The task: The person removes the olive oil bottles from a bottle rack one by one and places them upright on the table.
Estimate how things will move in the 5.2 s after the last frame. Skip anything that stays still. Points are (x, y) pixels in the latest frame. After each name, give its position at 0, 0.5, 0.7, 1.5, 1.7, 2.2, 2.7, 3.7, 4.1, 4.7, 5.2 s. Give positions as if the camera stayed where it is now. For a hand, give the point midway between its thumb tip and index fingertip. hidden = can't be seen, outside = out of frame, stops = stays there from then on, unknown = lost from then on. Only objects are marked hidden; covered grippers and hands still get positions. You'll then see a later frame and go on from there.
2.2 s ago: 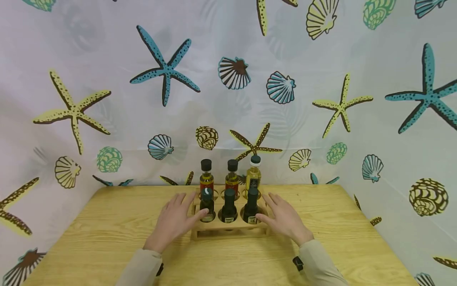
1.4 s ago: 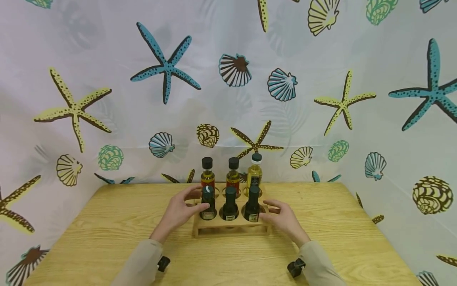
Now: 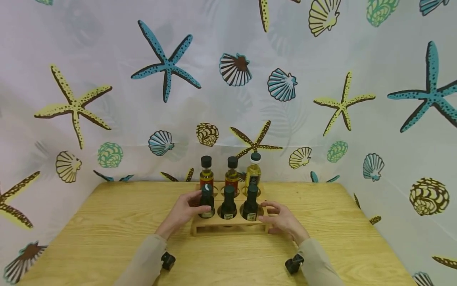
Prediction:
small dark green olive oil bottle with white-marked cap: (207, 203) (208, 201) (207, 198) (195, 189) (191, 190) (185, 190) (180, 189) (178, 187) stops
left hand: (201, 192) (200, 188) (198, 184) (186, 174) (183, 175) (176, 175) (173, 174) (171, 171) stops

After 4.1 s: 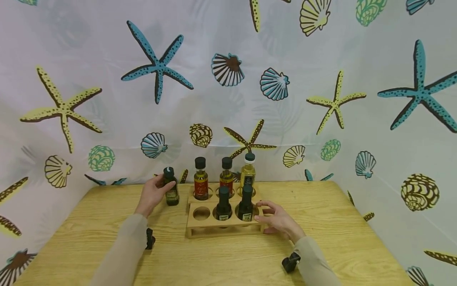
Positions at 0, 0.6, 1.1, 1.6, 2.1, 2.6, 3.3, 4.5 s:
left hand: (167, 174) (167, 174) (165, 173) (163, 173) (160, 174) (168, 180) (191, 187) (214, 193)

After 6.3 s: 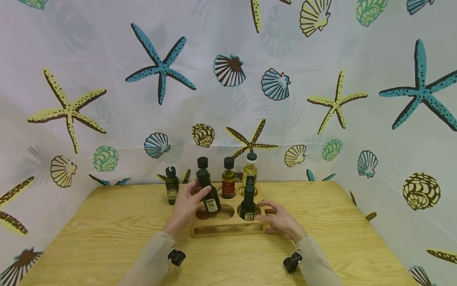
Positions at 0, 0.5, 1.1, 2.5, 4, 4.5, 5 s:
dark square olive oil bottle: (208, 192) (193, 194) (179, 196) (154, 193) (152, 187) stops
left hand: (201, 178) (187, 178) (174, 180) (150, 176) (147, 172) (144, 175) (146, 177)

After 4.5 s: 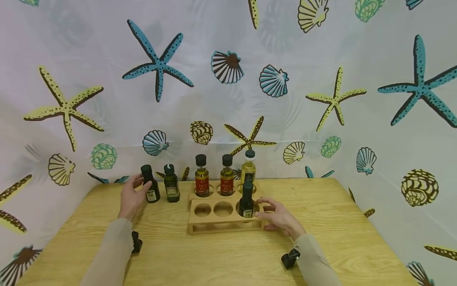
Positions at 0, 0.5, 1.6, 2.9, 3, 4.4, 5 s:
left hand: (143, 173) (144, 175) (180, 183) (213, 188) (215, 188) (235, 187) (237, 187)

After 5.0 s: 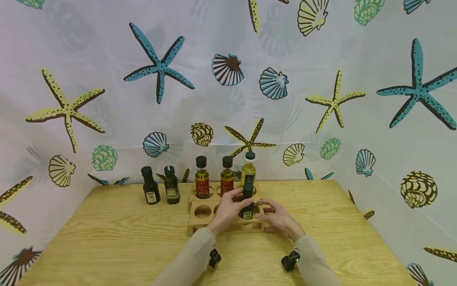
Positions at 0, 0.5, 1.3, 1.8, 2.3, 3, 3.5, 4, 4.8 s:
dark square olive oil bottle: (247, 202) (246, 201) (239, 193) (225, 194) (207, 192) (185, 196) (171, 200) (159, 200) (140, 198)
left hand: (237, 188) (235, 185) (228, 177) (215, 175) (201, 176) (182, 178) (170, 180) (157, 179) (137, 178)

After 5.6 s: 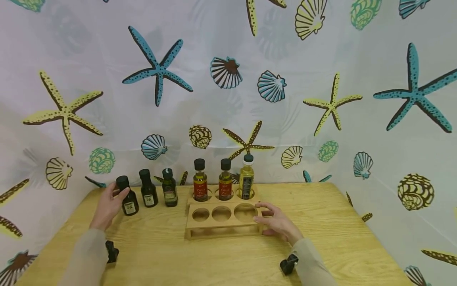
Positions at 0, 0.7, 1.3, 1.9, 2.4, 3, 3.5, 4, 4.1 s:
left hand: (126, 179) (124, 178) (123, 177) (123, 177) (121, 180) (124, 185) (146, 186) (159, 186) (162, 185)

